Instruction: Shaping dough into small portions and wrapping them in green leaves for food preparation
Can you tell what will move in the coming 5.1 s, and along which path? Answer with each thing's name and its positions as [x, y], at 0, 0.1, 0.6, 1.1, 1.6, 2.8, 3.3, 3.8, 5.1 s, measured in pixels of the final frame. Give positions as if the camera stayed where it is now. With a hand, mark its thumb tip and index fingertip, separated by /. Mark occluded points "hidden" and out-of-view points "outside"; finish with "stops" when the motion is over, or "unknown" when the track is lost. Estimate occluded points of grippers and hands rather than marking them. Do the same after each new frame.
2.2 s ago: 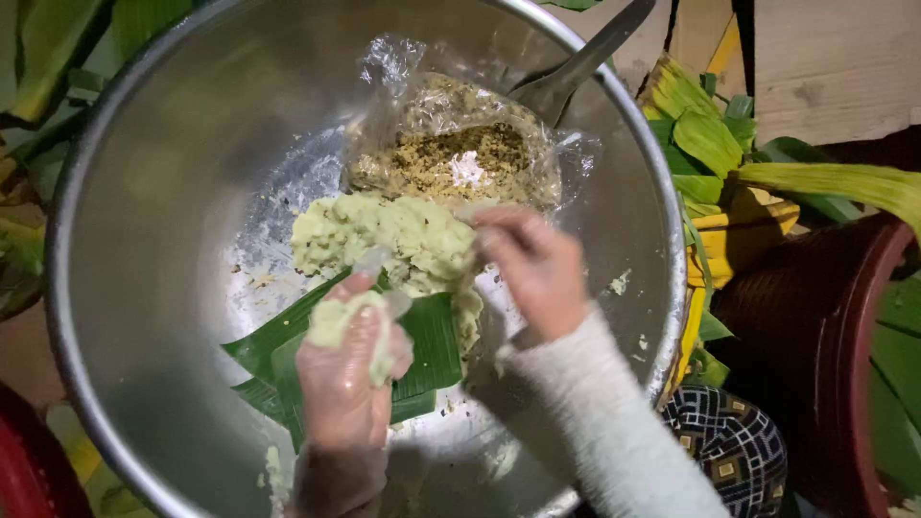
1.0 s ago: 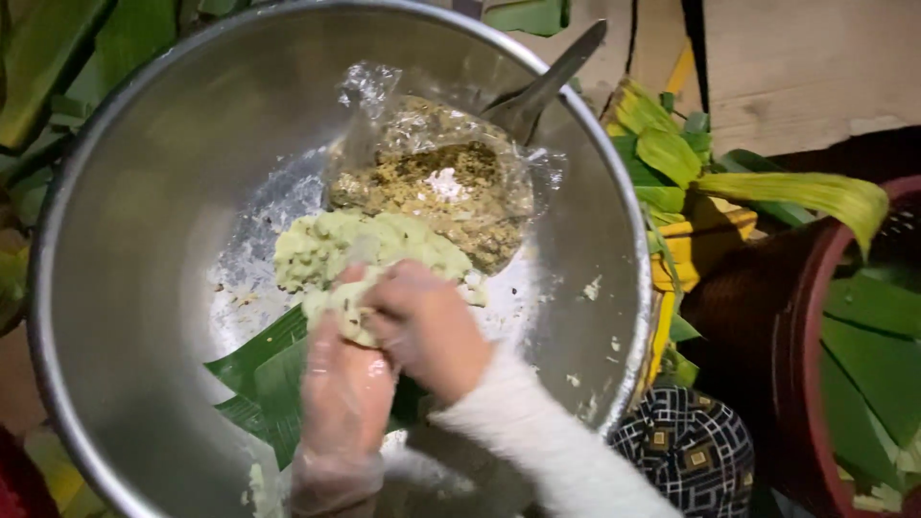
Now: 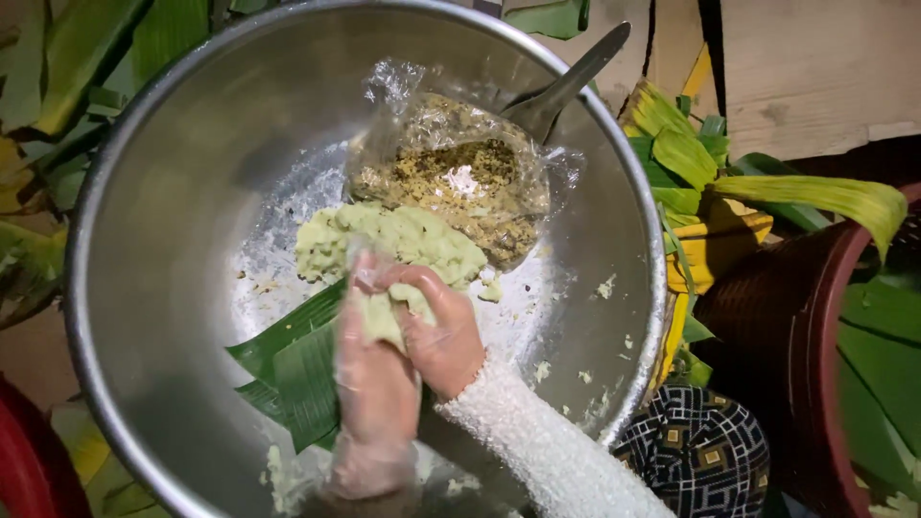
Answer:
pale green dough portion: [389, 314] [378, 325] [352, 314] [354, 314] [378, 319] [381, 345] [409, 324] hidden hidden
green banana leaf piece: [309, 381] [309, 381] [309, 381] [309, 381] [309, 381] [309, 381] [360, 364] [370, 358] [398, 371]
left hand: [347, 290]/[369, 244] [298, 302]/[331, 252] [286, 293]/[325, 262] [351, 306]/[340, 277] [309, 323]/[330, 259] [273, 298]/[299, 259] [341, 365]/[294, 339] [337, 366]/[304, 318] [362, 376]/[367, 371]
right hand: [389, 299]/[378, 286] [407, 331]/[364, 290] [371, 335]/[365, 305] [348, 346]/[348, 341] [367, 312]/[354, 299] [374, 339]/[350, 331] [392, 310]/[383, 307] [419, 362]/[395, 360] [447, 326]/[454, 331]

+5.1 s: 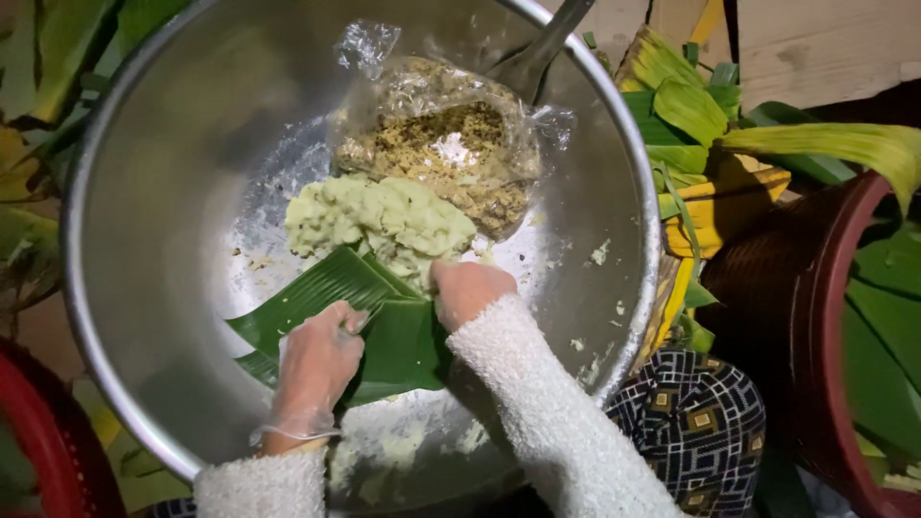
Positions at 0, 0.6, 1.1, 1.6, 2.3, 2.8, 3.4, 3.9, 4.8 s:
pale green dough portion: hidden [426, 262] [381, 287] [337, 291] [288, 295] [281, 294] [322, 313] [311, 294] [317, 303]
green banana leaf piece: [394, 342] [387, 341] [343, 301] [356, 274] [280, 289] [270, 307] [317, 318] [310, 304] [308, 289]
green banana leaf piece: hidden hidden hidden hidden [308, 226] [303, 224] [344, 225] [360, 231] [403, 266]
left hand: [359, 347]/[364, 342] [365, 322]/[360, 292] [333, 319]/[340, 275] [324, 285]/[362, 266] [270, 286]/[295, 259] [196, 293]/[251, 250] [234, 297]/[295, 261] [208, 300]/[272, 281] [289, 282]/[352, 268]
right hand: [441, 296]/[450, 302] [396, 272]/[397, 252] [374, 279]/[359, 253] [353, 306]/[318, 272] [355, 304]/[321, 257] [380, 295]/[371, 253] [443, 275]/[422, 233] [442, 227]/[422, 174] [328, 346]/[313, 275]

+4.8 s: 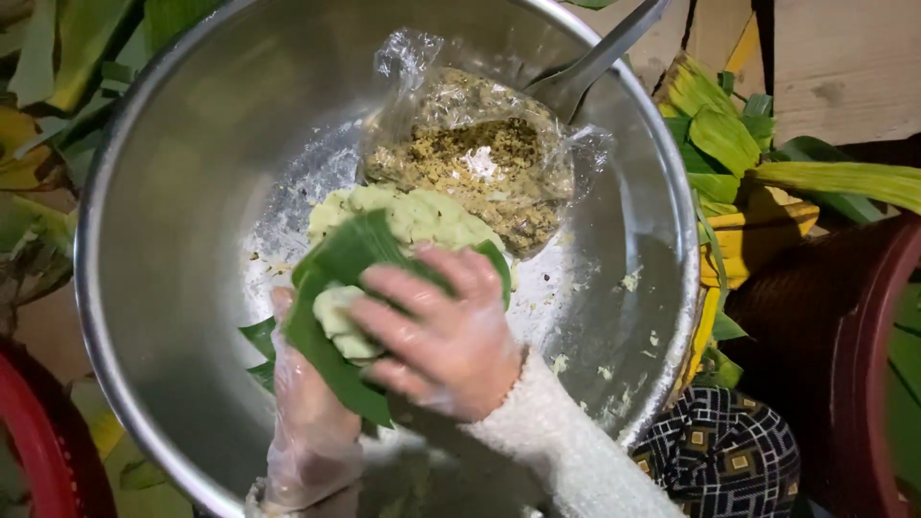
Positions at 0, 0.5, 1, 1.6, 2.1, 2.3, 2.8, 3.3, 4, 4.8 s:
pale green dough portion: [345, 321] [337, 330] [339, 318] [343, 301] [324, 295] [328, 293] [332, 313] hidden hidden hidden
green banana leaf piece: [345, 309] [353, 309] [349, 297] [365, 319] [393, 333] [385, 315] [368, 327] [371, 344] [370, 359] [354, 379]
left hand: [313, 295]/[377, 283] [311, 287]/[376, 263] [273, 286]/[366, 290] [306, 293]/[362, 278] [349, 283]/[352, 341] [348, 277]/[345, 274] [347, 319]/[354, 289] [332, 290]/[363, 299] [364, 290]/[384, 259] [282, 318]/[326, 333]
right hand: [365, 373]/[352, 295] [351, 347]/[352, 312] [349, 462]/[332, 340] [387, 362]/[343, 310] [398, 337]/[415, 341] [382, 350]/[386, 302] [370, 345]/[370, 294] [374, 352]/[365, 309] [389, 353]/[359, 301] [334, 375]/[352, 365]

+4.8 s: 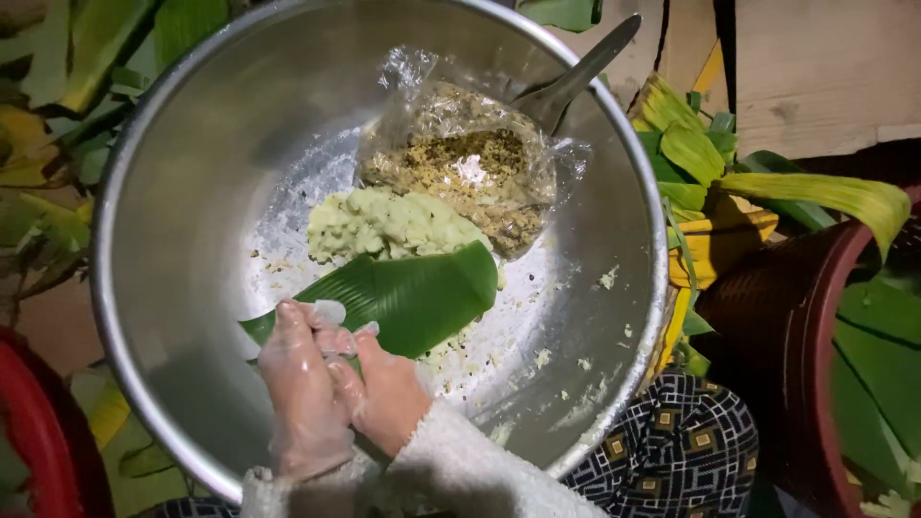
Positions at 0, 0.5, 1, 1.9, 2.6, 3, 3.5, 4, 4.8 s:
pale green dough portion: hidden hidden hidden [347, 291] [340, 301] [356, 309] [347, 298] [351, 290] [341, 279]
left hand: [283, 306]/[324, 322] [200, 337]/[203, 325] unknown
right hand: [331, 361]/[346, 355] [331, 342]/[331, 329] [387, 231]/[380, 221] [409, 244]/[402, 237] [331, 301]/[332, 301] [357, 291]/[357, 290] [341, 299]/[329, 274] [353, 296]/[347, 267] [413, 174]/[406, 171]

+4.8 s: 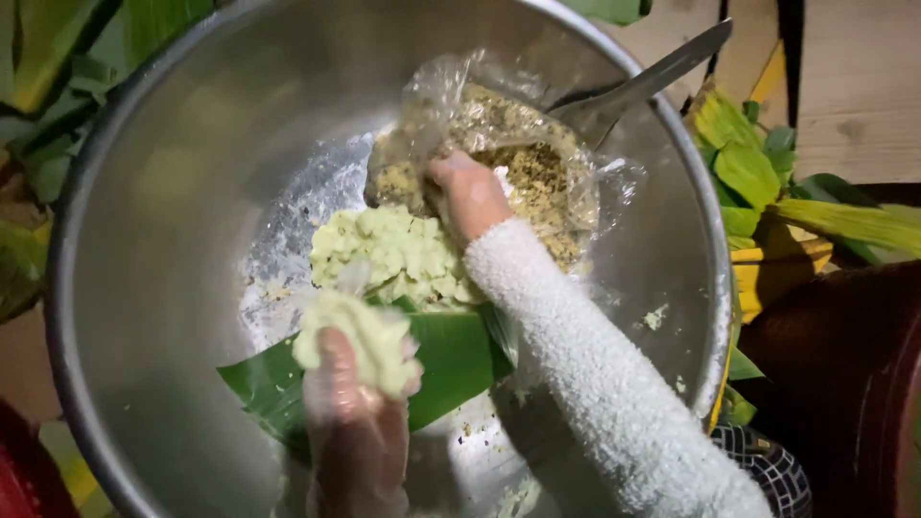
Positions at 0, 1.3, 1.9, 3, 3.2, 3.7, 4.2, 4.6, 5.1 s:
green banana leaf piece: [439, 360] [439, 360] [439, 360] [439, 360] [439, 360] [439, 360] [439, 360] [437, 359] [400, 383]
pale green dough portion: [360, 342] [398, 333] [371, 363] [359, 381] [354, 351] [371, 369] [351, 403] [483, 317] [431, 342]
left hand: [345, 339]/[365, 276] [369, 349]/[388, 285] [333, 346]/[350, 298] [346, 335]/[337, 319] [339, 320]/[356, 316] [355, 348]/[353, 288] [303, 360]/[338, 285] [426, 337]/[386, 289] [373, 325]/[346, 304]
right hand: [431, 192]/[423, 189] [423, 340]/[402, 289] [385, 362]/[387, 328] [372, 392]/[350, 362] [360, 393]/[352, 372] [406, 350]/[423, 249] [363, 449]/[326, 340] [487, 270]/[464, 254] [427, 328]/[400, 314]

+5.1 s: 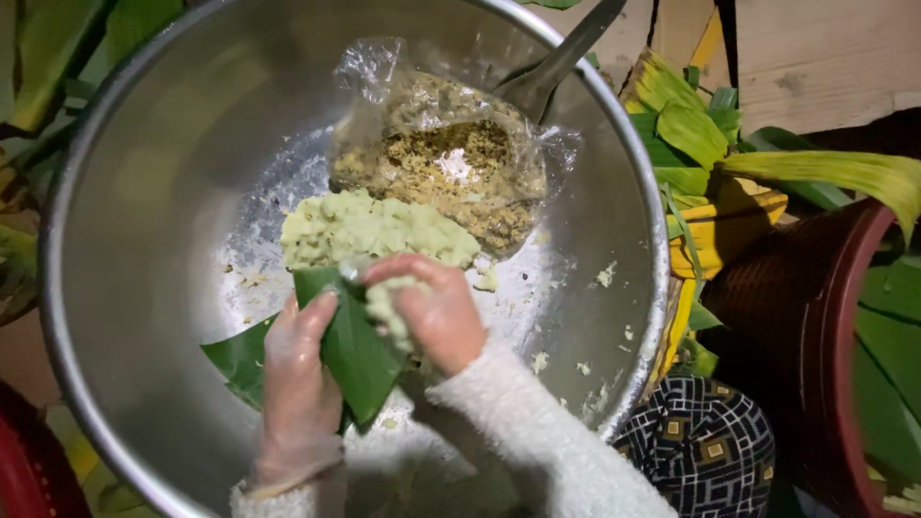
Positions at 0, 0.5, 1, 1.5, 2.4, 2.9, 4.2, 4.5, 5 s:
green banana leaf piece: [353, 338] [318, 332] [303, 323] [311, 322] [327, 329] [321, 333] [296, 322] [338, 320] [347, 312]
pale green dough portion: [391, 309] [341, 316] [287, 336] [296, 337] [308, 319] [320, 342] [299, 335] [323, 344] [319, 337]
left hand: [333, 293]/[318, 283] [259, 311]/[304, 282] [228, 307]/[281, 275] [231, 298]/[287, 273] [250, 296]/[301, 263] [244, 305]/[282, 294] [267, 287]/[321, 260] [301, 290]/[267, 314] [274, 291]/[293, 290]
right hand: [387, 296]/[361, 284] [330, 311]/[320, 258] [295, 373]/[276, 307] [308, 350]/[286, 289] [345, 313]/[346, 257] [314, 354]/[293, 289] [325, 347]/[319, 266] [370, 284]/[359, 267] [383, 281]/[385, 226]

